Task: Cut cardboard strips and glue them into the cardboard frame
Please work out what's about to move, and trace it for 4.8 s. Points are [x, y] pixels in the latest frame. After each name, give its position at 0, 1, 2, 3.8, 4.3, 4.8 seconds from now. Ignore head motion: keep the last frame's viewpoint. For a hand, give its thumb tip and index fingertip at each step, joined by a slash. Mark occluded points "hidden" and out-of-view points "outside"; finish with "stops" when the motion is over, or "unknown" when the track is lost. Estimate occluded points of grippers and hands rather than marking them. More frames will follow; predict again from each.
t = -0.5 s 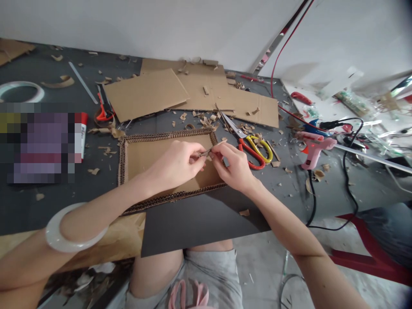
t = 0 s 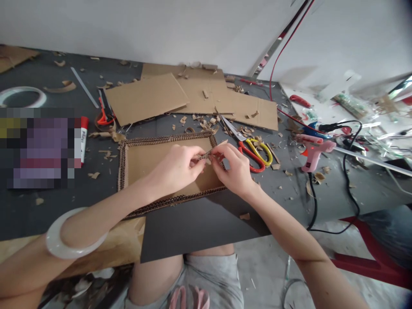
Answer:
left hand: [206, 162]/[209, 162] [204, 160]/[207, 164] [207, 159]/[211, 163] [207, 161]/[208, 167] [205, 163]/[204, 170] [207, 162]/[209, 168]

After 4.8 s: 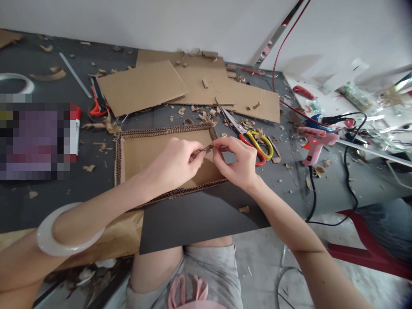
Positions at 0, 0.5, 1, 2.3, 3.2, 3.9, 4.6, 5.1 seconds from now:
thin corrugated cardboard strip: [208, 149] [209, 147] [209, 148] [208, 146] [207, 137] [205, 153] [208, 148] [209, 141]
left hand: [206, 154]/[208, 161] [203, 154]/[205, 160] [203, 154]/[204, 158] [205, 152]/[206, 156] [199, 145]/[202, 149] [206, 155]/[206, 166] [207, 154]/[209, 158] [202, 149]/[205, 155]
right hand: [217, 151]/[211, 150] [214, 153]/[211, 155] [213, 152]/[211, 154] [216, 149]/[214, 150] [227, 138]/[222, 134] [213, 156]/[204, 157] [213, 150]/[212, 152] [220, 145]/[220, 149]

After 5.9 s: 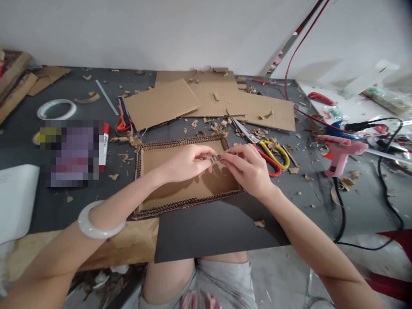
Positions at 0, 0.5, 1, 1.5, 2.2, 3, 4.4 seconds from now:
thin corrugated cardboard strip: [218, 158] [217, 159] [216, 163] [217, 160] [216, 160] [205, 155] [178, 156]
left hand: [212, 163]/[221, 161] [213, 163]/[220, 163] [215, 167]/[220, 169] [209, 162]/[217, 163] [213, 169]/[219, 165] [208, 161]/[207, 164] [181, 160]/[181, 155]
right hand: [226, 160]/[219, 158] [225, 162]/[218, 161] [222, 166]/[217, 168] [224, 162]/[225, 163] [226, 161]/[224, 165] [236, 152]/[228, 150] [182, 153]/[178, 156]

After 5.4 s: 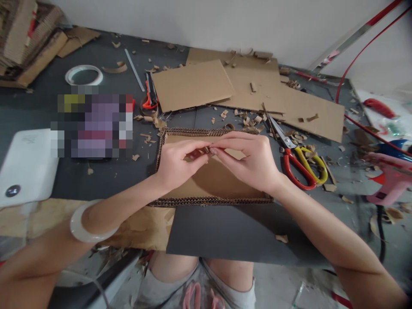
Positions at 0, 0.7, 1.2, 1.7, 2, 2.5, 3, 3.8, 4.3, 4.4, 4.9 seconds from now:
thin corrugated cardboard strip: [209, 150] [211, 151] [207, 143] [216, 131] [210, 130] [213, 134] [210, 138] [218, 135] [216, 134] [215, 133] [213, 142]
left hand: [208, 153]/[213, 147] [210, 153]/[217, 146] [206, 151]/[219, 146] [209, 154]/[210, 142] [207, 149]/[209, 155] [206, 152]/[208, 158] [208, 153]/[208, 159] [208, 153]/[205, 164] stops
right hand: [215, 149]/[207, 152] [216, 150]/[210, 153] [219, 151]/[210, 155] [219, 147]/[213, 151] [218, 147]/[209, 152] [217, 151]/[211, 160] [217, 151]/[214, 157] [217, 150]/[218, 159] [218, 150]/[215, 155] [219, 151]/[218, 156] [225, 149]/[229, 154]

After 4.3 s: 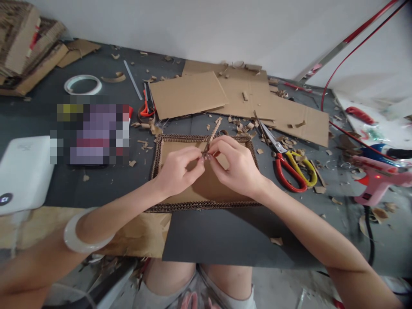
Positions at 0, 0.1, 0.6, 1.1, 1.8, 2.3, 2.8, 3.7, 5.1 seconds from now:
thin corrugated cardboard strip: [210, 141] [210, 140] [207, 148] [210, 144] [206, 145] [208, 147] [208, 155] [209, 156] [199, 140]
left hand: [202, 159]/[202, 168] [203, 160]/[203, 168] [202, 161]/[202, 170] [201, 163]/[201, 171] [211, 163]/[211, 148] [212, 166]/[213, 152] [213, 164]/[211, 163] [209, 157]/[212, 159] [208, 155]/[206, 152]
right hand: [213, 156]/[210, 161] [213, 156]/[212, 161] [219, 155]/[223, 159] [214, 152]/[216, 155] [217, 156]/[219, 164] [217, 156]/[217, 155] [225, 154]/[226, 160] [221, 148]/[212, 153] [212, 160]/[208, 162]

